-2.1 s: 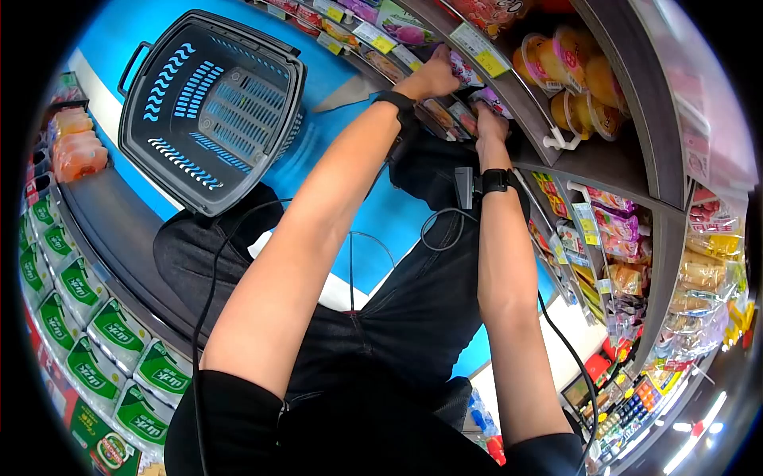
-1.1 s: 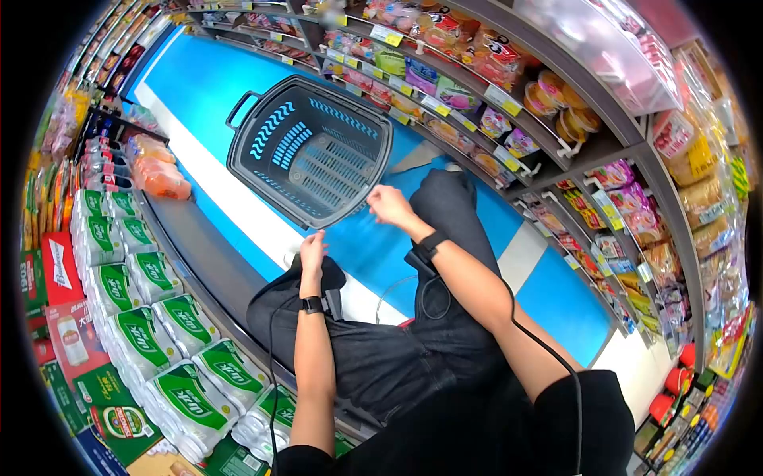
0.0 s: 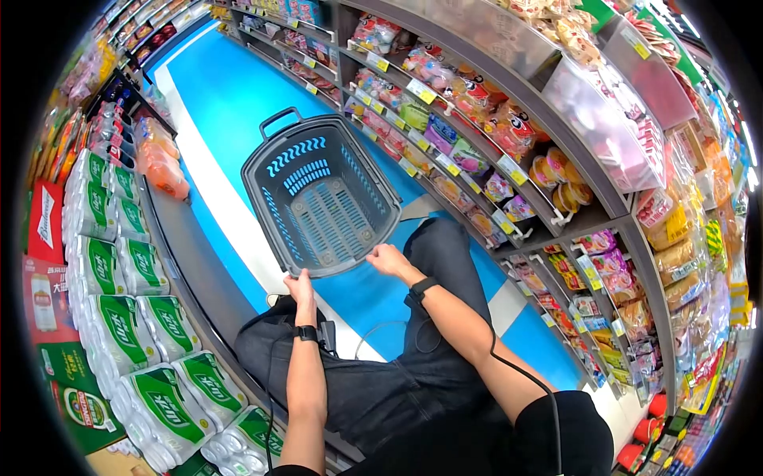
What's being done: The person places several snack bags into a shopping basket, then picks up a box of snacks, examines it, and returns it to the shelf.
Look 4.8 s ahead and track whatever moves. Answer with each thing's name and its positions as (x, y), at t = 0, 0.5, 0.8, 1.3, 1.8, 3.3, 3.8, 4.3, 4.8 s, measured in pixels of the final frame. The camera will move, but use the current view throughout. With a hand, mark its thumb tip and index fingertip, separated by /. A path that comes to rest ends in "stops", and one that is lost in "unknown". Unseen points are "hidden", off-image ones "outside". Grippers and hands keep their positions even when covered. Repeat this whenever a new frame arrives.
dark gray shopping basket: (321, 196) (322, 189) (322, 188) (320, 196) (320, 193) (271, 139) stops
red stool: hidden hidden hidden hidden hidden hidden (310, 217) (314, 191) (314, 191)
left hand: (305, 270)/(295, 273) (307, 263)/(310, 268) (307, 261)/(310, 266) (324, 276)/(324, 280) (315, 271)/(314, 271) (382, 321)/(381, 326) (334, 208)/(338, 212) (330, 151)/(330, 152) (285, 72)/(291, 75)
right hand: (365, 256)/(373, 261) (365, 243)/(371, 255) (368, 243)/(376, 250) (378, 252)/(379, 255) (373, 250)/(378, 254) (338, 175)/(340, 178) (332, 69)/(332, 75) (382, 66)/(382, 69) (377, 29)/(386, 38)

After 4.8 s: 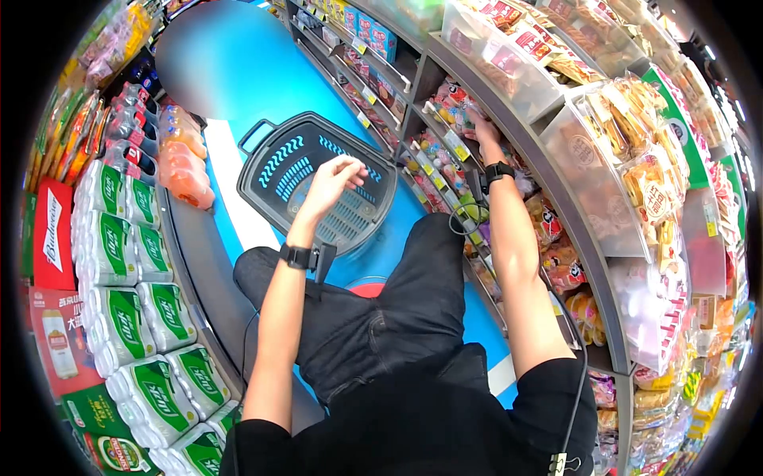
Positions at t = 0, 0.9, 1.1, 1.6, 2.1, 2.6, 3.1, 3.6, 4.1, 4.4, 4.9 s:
red and white jelly snack bag: (458, 107) (449, 102) (422, 107) (364, 166) (331, 196) (336, 202) (318, 208) (325, 224) (339, 219) stops
left hand: (358, 165)/(363, 168) (381, 200)/(385, 203) (385, 204)/(388, 207) (348, 207)/(338, 170) (319, 202)/(314, 190) (330, 219)/(320, 194) (309, 205)/(293, 193) (306, 203)/(311, 207) (324, 204)/(322, 213) (326, 204)/(324, 212) (334, 204)/(336, 205)
right hand: (467, 107)/(472, 114) (453, 123)/(459, 121) (446, 130)/(441, 119) (393, 156)/(392, 150) (350, 179)/(357, 169) (353, 204)/(338, 168) (330, 190)/(323, 182) (342, 225)/(342, 223) (383, 166)/(385, 175) (494, 155)/(506, 150) (515, 172)/(513, 175)

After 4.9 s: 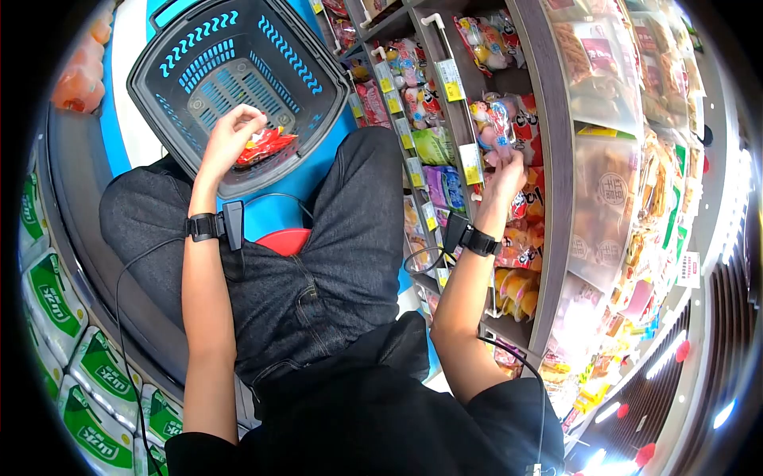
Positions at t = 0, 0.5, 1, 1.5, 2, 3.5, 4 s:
red and white jelly snack bag: (502, 127) (498, 112) (502, 90) (331, 125) (285, 128) (240, 135) (259, 139)
red and orange jelly snack bag: hidden hidden hidden (512, 123) (512, 123) (469, 81) (354, 100)
left hand: (261, 118)/(262, 120) (249, 101)/(265, 101) (274, 105)/(290, 109) (278, 85)/(286, 147) (256, 104)/(264, 129) (224, 131)/(247, 141) (242, 108)/(252, 114)
right hand: (515, 148)/(509, 147) (519, 124)/(514, 122) (499, 119)/(501, 118) (357, 166)/(360, 163) (363, 148)/(377, 125) (475, 111)/(482, 103) (410, 73)/(407, 66)

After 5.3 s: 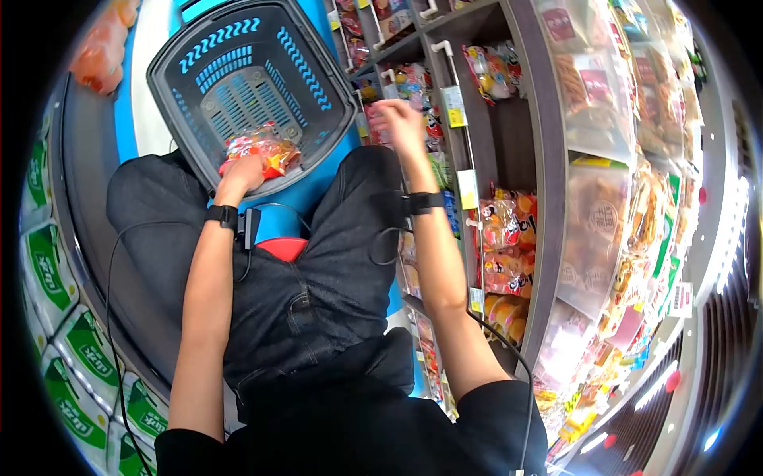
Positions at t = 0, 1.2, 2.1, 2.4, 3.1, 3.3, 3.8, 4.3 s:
red and orange jelly snack bag: (261, 155) (274, 150) (302, 133) (321, 76) (336, 117) (327, 123) (344, 118) (345, 117)
left hand: (257, 173)/(262, 167) (256, 162)/(254, 146) (278, 130)/(269, 106) (281, 141)/(270, 96) (280, 143)/(287, 119) (292, 160)/(294, 129) (296, 148)/(294, 139) (288, 140)/(297, 132)
right hand: (382, 106)/(376, 107) (452, 95)/(451, 91) (315, 127)/(315, 121) (341, 94)/(338, 91) (359, 121)/(347, 108) (336, 136)/(317, 129) (350, 136)/(353, 115) (357, 131)/(351, 118)

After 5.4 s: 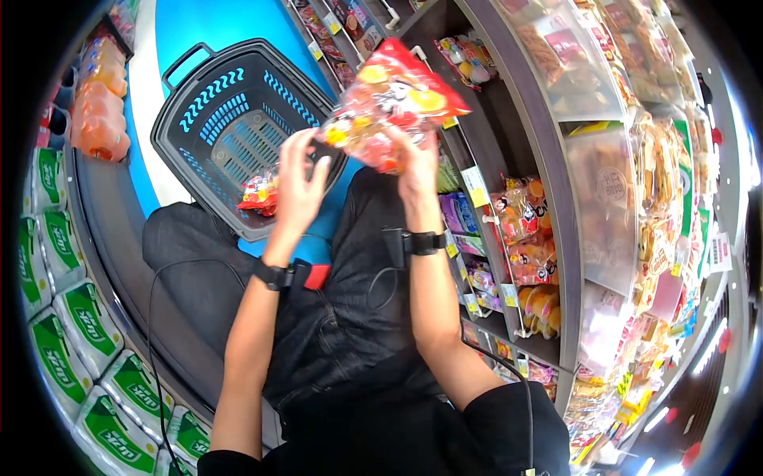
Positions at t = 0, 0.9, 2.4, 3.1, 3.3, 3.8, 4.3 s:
red and white jelly snack bag: (260, 193) (260, 193) (270, 184) (282, 150) (257, 155) (295, 154) (339, 115)
red and orange jelly snack bag: (391, 107) (495, 117) stops
left hand: (327, 160)/(317, 132) (482, 149)/(480, 130) (260, 206)/(260, 197) (274, 147)/(269, 151) (245, 142)/(247, 139) (238, 115)/(269, 111) (316, 149)/(317, 132)
right hand: (393, 130)/(413, 110) (500, 125)/(505, 124) (316, 148)/(316, 146) (315, 178)/(326, 134) (320, 185)/(327, 113) (336, 164)/(331, 150) (366, 138)/(361, 127)

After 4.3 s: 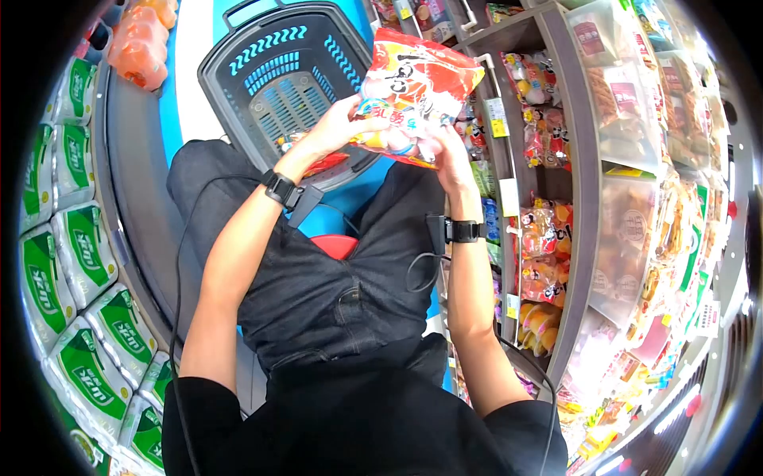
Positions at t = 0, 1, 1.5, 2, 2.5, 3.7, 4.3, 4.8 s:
red and white jelly snack bag: (320, 157) (320, 157) (320, 157) (320, 157) (317, 148) (314, 148) (314, 146) (327, 132)
red and white jelly snack bag: (414, 98) (532, 85) (522, 72) (525, 78) stops
left hand: (386, 123)/(386, 107) (509, 121)/(518, 95) (517, 110)/(516, 90) (373, 105)/(360, 100) (301, 172)/(301, 168) (304, 171)/(303, 160) (303, 169)/(300, 167) (316, 142)/(312, 143)
right hand: (432, 126)/(426, 114) (535, 97)/(538, 94) (537, 89)/(530, 87) (444, 121)/(436, 120) (366, 157)/(359, 160) stops

